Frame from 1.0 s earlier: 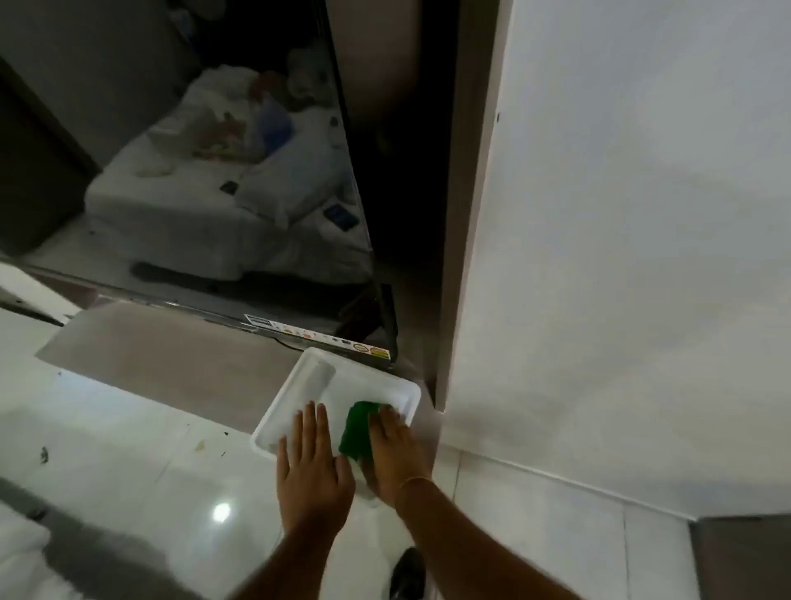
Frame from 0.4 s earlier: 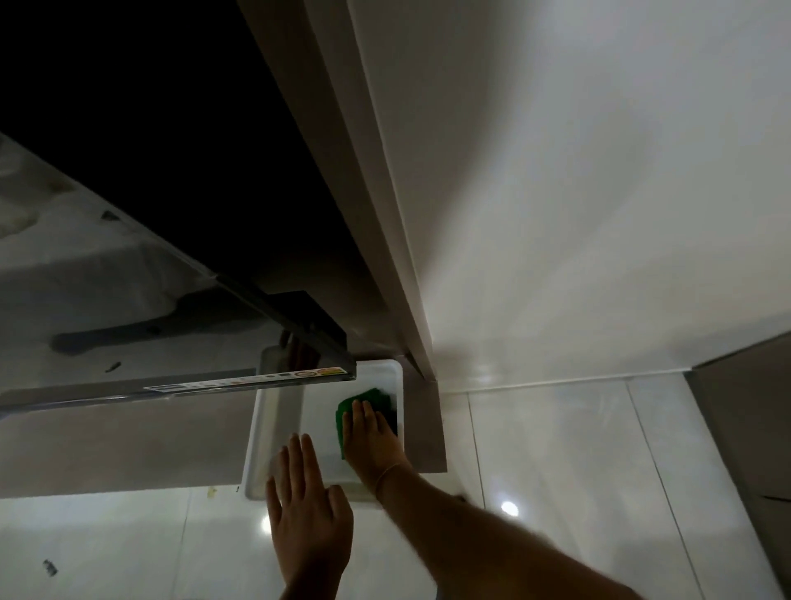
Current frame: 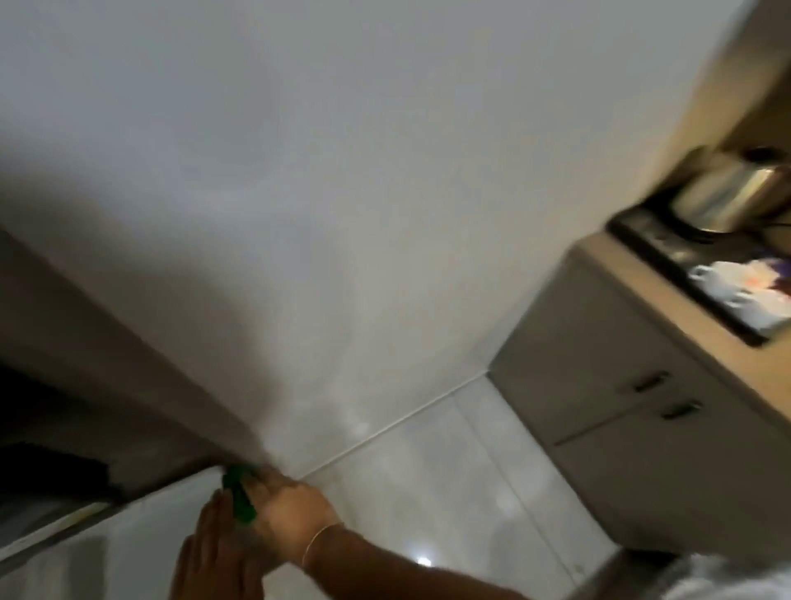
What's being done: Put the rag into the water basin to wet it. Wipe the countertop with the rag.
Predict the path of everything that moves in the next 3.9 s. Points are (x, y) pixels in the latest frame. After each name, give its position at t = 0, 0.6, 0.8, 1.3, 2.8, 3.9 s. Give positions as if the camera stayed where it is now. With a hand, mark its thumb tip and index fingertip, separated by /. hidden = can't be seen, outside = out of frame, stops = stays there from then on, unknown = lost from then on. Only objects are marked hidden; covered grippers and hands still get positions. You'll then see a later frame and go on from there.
green rag: (240, 492) outside outside outside outside (790, 377)
left hand: (259, 551)/(234, 517) (676, 466)/(693, 414) (747, 452)/(776, 400) (760, 407)/(776, 353) (754, 410)/(764, 349) (742, 399)/(746, 346)
right hand: (254, 517)/(252, 471) outside outside outside outside (761, 396)/(770, 364)

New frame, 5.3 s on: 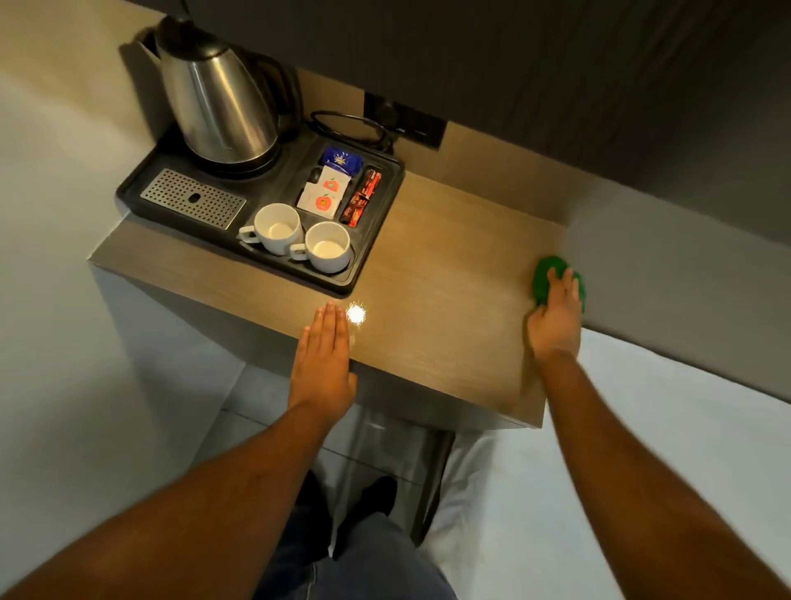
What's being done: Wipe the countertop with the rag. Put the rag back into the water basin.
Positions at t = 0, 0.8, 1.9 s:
green rag: (557, 281) (265, 325) outside
left hand: (351, 371)/(335, 309) (232, 335)/(212, 298) outside
right hand: (548, 310)/(559, 276) (245, 370)/(246, 325) outside

